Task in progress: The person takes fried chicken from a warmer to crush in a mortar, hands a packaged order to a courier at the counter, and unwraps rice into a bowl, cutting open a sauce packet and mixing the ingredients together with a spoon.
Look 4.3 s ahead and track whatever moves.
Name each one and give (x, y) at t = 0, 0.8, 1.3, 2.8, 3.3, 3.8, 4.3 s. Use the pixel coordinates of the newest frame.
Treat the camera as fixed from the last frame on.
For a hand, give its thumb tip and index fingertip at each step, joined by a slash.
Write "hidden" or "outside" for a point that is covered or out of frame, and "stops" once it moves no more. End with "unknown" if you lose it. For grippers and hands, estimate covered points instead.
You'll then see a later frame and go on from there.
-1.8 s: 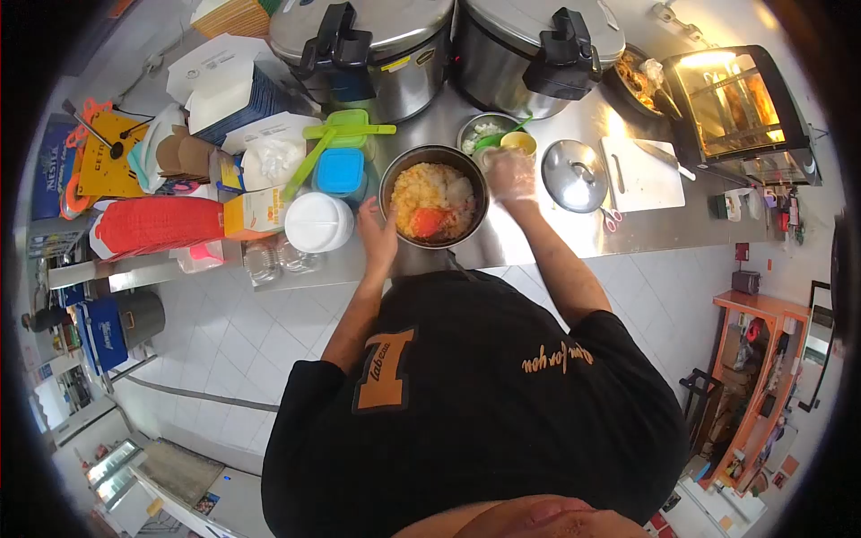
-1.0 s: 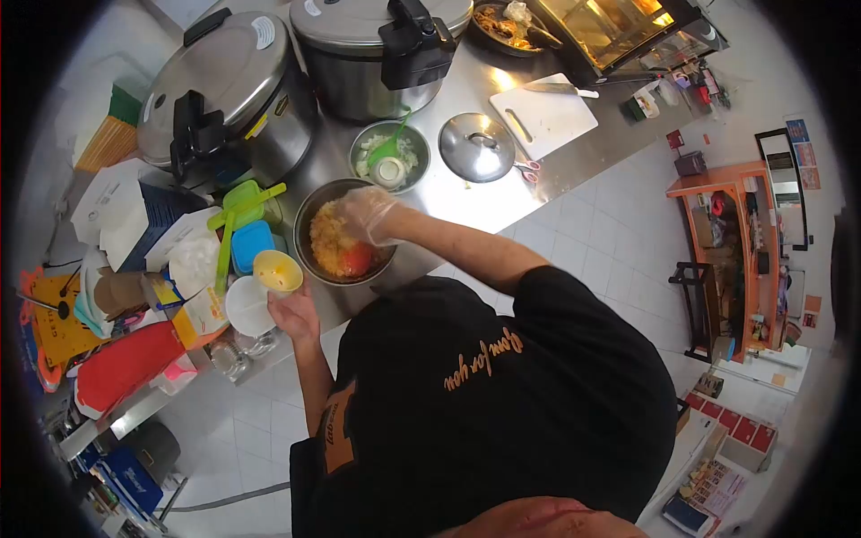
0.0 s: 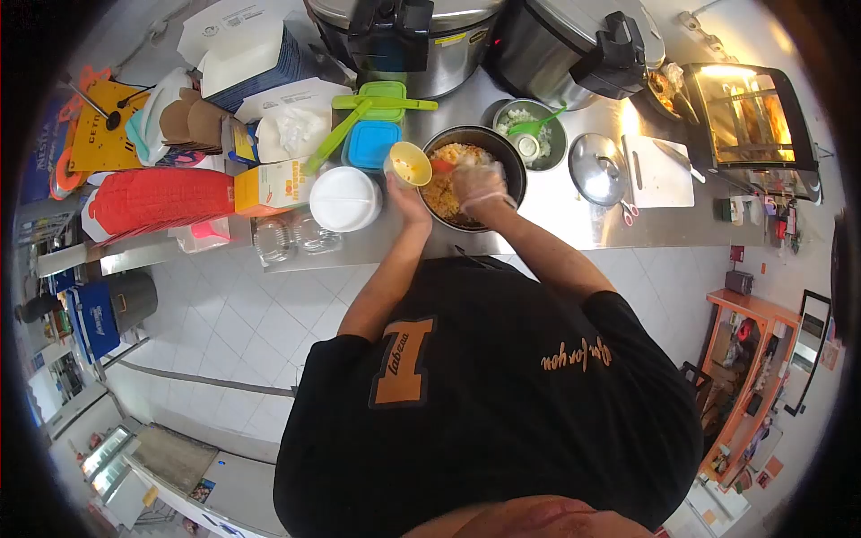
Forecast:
small yellow cup: (409, 165) (409, 164) (411, 169) (404, 184) (401, 188) (401, 192) hidden
red-orange rice paddle: (445, 165) (442, 185) (455, 208) (449, 170) (443, 177) (461, 183) (448, 202)
left hand: (384, 174)/(393, 154) (388, 173)/(396, 153) (390, 176)/(398, 156) (376, 192)/(388, 170) (372, 198)/(393, 178) (372, 200)/(392, 181) unknown
right hand: (463, 180)/(469, 179) (463, 186)/(468, 184) (471, 216)/(472, 216) (470, 189)/(471, 187) (462, 196)/(463, 188) (485, 186)/(490, 184) (466, 215)/(466, 213)

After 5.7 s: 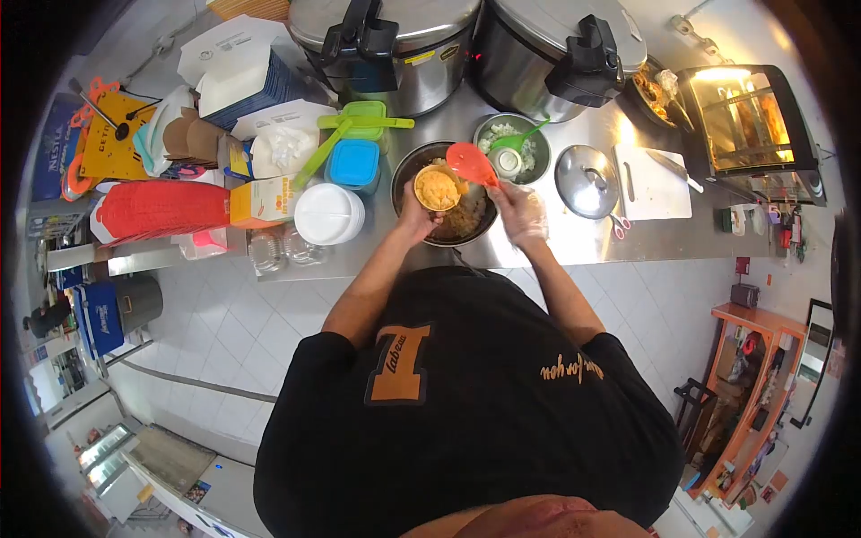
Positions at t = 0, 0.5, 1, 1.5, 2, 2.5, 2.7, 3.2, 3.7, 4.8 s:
small yellow cup: (437, 188) (431, 196) (385, 201) (381, 204) (382, 204) (376, 196) (416, 185) (439, 187) (443, 188) (409, 190)
red-orange rice paddle: (475, 167) (436, 200) (422, 185) (428, 219) (424, 223) (443, 197) (453, 167) (464, 174) (453, 194) (455, 199)
left hand: (414, 177)/(446, 185) (404, 181)/(426, 184) (356, 202)/(377, 190) (352, 205)/(373, 191) (351, 208)/(373, 194) (351, 196)/(373, 186) (389, 180)/(418, 183) (415, 176)/(444, 182) (415, 180)/(432, 177) (380, 192)/(410, 184)
right hand: (491, 193)/(491, 186) (454, 218)/(453, 224) (443, 199)/(447, 198) (449, 201)/(455, 198) (439, 228)/(445, 230) (460, 209)/(461, 205) (470, 191)/(474, 178) (484, 199)/(488, 189) (460, 210)/(461, 232) (477, 209)/(480, 204)

